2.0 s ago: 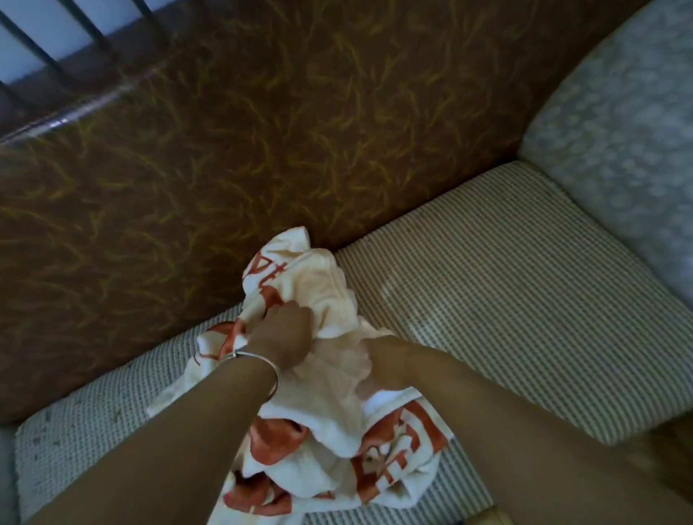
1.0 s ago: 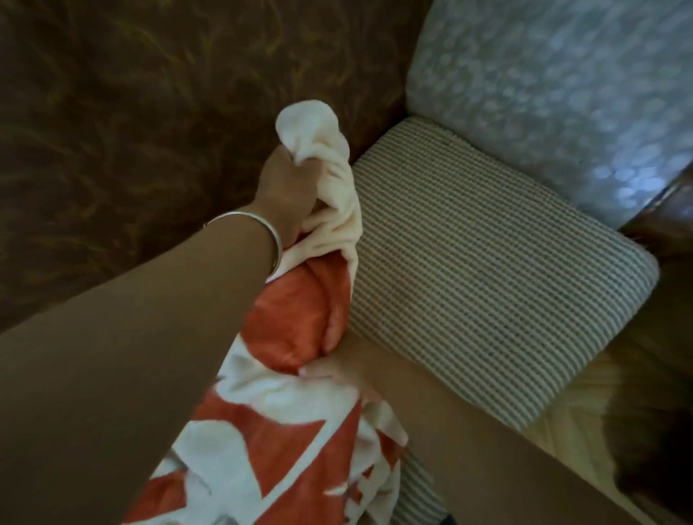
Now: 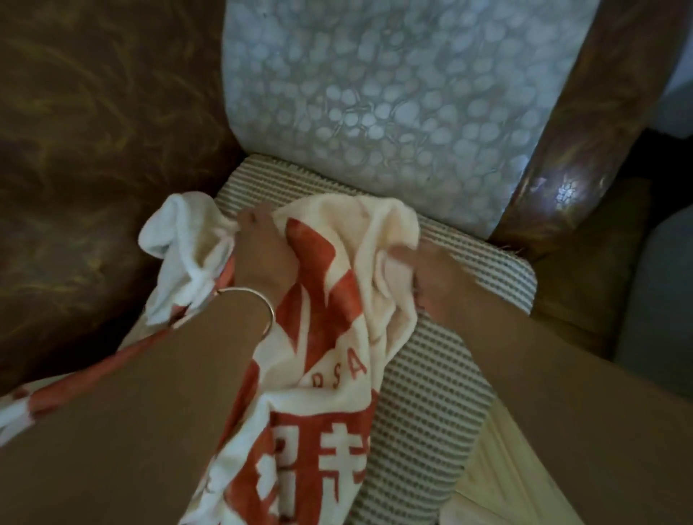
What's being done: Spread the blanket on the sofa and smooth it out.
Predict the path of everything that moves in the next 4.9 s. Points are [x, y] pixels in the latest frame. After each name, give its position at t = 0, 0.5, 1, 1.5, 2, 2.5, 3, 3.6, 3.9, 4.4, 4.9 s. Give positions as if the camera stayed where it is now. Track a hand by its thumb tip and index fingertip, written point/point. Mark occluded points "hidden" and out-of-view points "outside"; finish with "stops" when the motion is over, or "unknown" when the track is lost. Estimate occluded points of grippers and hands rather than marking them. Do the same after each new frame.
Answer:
cream blanket with red print: [295, 384] [328, 387] [361, 374] [356, 386] [362, 390] [343, 369] [349, 346] [286, 387] [229, 490] outside outside
left hand: [282, 227]/[270, 210] [394, 285]/[383, 275] [429, 261]/[429, 259] [406, 278]/[397, 260] [345, 256]/[350, 228] [304, 242]/[295, 226] [318, 219]/[300, 176] [204, 235]/[193, 206] [118, 430]/[83, 387] outside outside
right hand: [380, 250]/[386, 248] [424, 251]/[412, 258] [524, 292]/[532, 281] [411, 333]/[407, 309] [427, 281]/[417, 267] [425, 236]/[418, 228] [396, 231]/[402, 181] [252, 295]/[251, 281] [152, 480]/[183, 456] outside outside

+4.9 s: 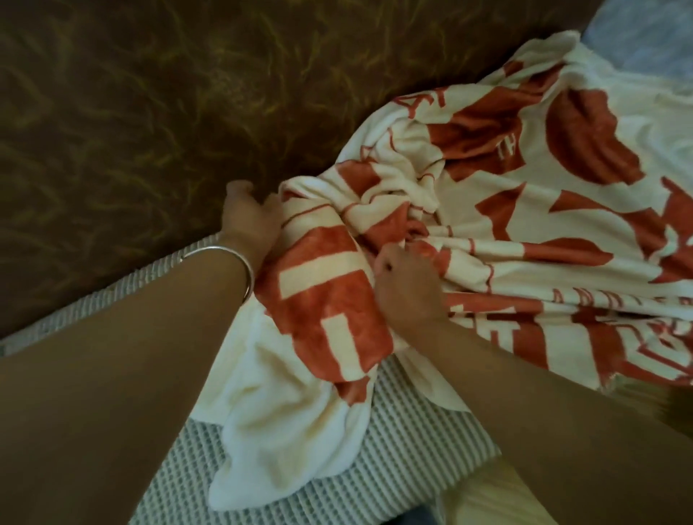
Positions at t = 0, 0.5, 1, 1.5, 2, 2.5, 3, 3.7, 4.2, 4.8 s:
cream blanket with red print: [449, 276] [410, 281] [303, 352] [271, 361] [260, 372] [226, 363] [219, 387] [234, 361] [259, 401] [267, 398]
left hand: [276, 189]/[250, 186] [247, 334]/[247, 311] [112, 396]/[125, 373] [106, 387]/[123, 374] [153, 389]/[142, 330] outside [55, 396]/[78, 364] [149, 501]/[176, 446] outside outside/[150, 521]
right hand: [380, 258]/[379, 269] [265, 397]/[288, 321] [136, 507]/[122, 524] [123, 417]/[164, 384] [123, 442]/[157, 428] [49, 465]/[68, 416] [40, 498]/[66, 482] [208, 444]/[217, 412] outside [220, 504]/[234, 506]

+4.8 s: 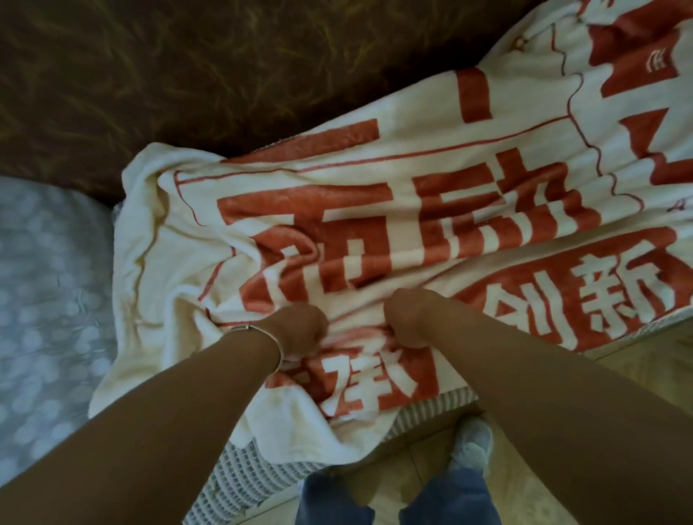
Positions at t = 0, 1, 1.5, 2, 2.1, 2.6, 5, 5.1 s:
cream blanket with red print: [449, 238] [436, 239] [333, 292] [313, 291] [313, 285] [324, 275] outside outside
left hand: [313, 345]/[318, 343] [218, 299]/[221, 288] [181, 294]/[200, 276] [208, 282]/[215, 284] [192, 218]/[188, 184] [98, 228]/[78, 202] outside outside
right hand: [396, 326]/[406, 332] [326, 264]/[313, 253] [232, 230]/[229, 208] [210, 249]/[220, 253] [224, 210]/[226, 189] [229, 220]/[190, 186] outside outside

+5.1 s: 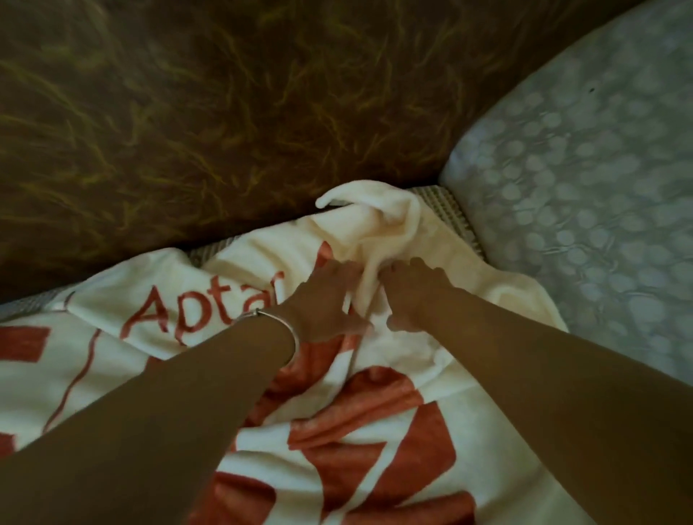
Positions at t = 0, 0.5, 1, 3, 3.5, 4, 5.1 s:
cream blanket with red print: [309, 395] [324, 407] [339, 384] [366, 414] [357, 389] [356, 385] [367, 367]
left hand: [368, 319]/[363, 267] [367, 296]/[375, 283] [309, 221]/[292, 196] unknown
right hand: [386, 312]/[383, 277] [422, 284]/[424, 279] [444, 226]/[463, 229] [462, 235]/[465, 227] [488, 226]/[480, 205] [484, 218]/[478, 218] [459, 200]/[459, 187]

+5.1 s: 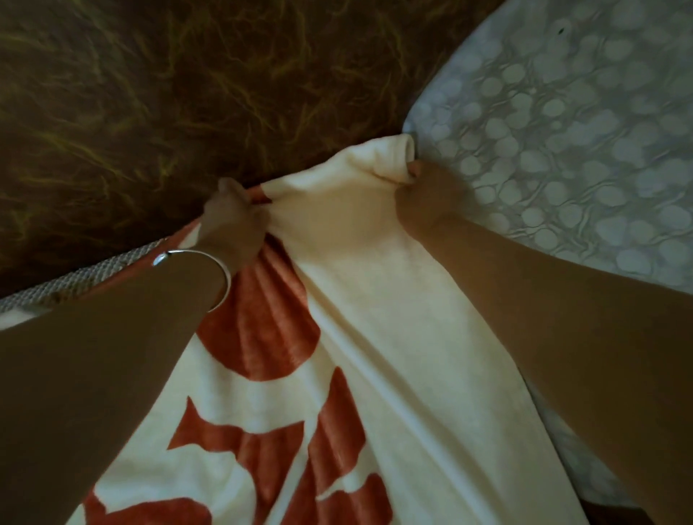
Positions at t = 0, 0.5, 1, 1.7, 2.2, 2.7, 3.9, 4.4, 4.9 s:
cream blanket with red print: [314, 379] [341, 376] [359, 371] [354, 373] [364, 378] [295, 400] hidden outside outside
left hand: [259, 204]/[233, 187] [403, 209]/[434, 173] [383, 194]/[391, 194] [406, 209]/[430, 194] [429, 199]/[438, 152] [287, 247]/[281, 208] unknown
right hand: [411, 179]/[413, 163] [426, 250]/[428, 214] [430, 266]/[435, 267] [428, 267]/[437, 262] [487, 223]/[479, 202] [401, 268]/[403, 245] unknown

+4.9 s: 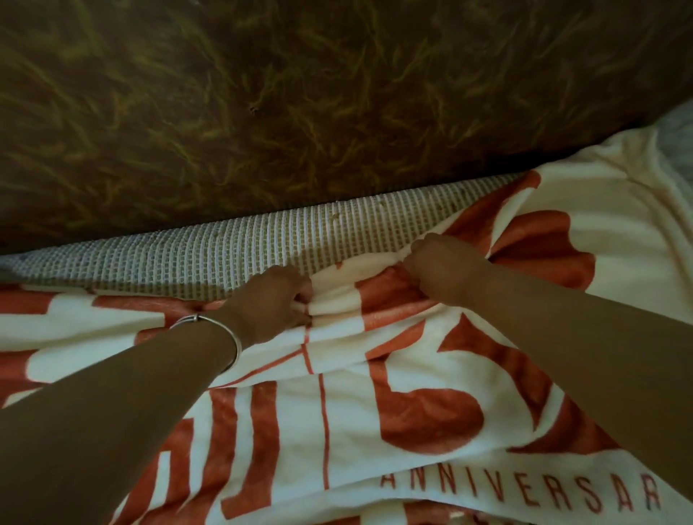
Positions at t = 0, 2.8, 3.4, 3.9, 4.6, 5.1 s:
cream blanket with red print: [330, 395] [426, 401] [404, 323] [448, 309] [486, 307] [474, 315]
left hand: [310, 314]/[309, 296] [377, 310]/[368, 304] [354, 180]/[344, 181] [450, 202]/[471, 176] [488, 187]/[498, 151] [451, 195]/[449, 176]
right hand: [411, 269]/[409, 268] [557, 248]/[570, 231] [537, 180]/[536, 173] [653, 174]/[660, 163] outside [592, 207]/[589, 200]

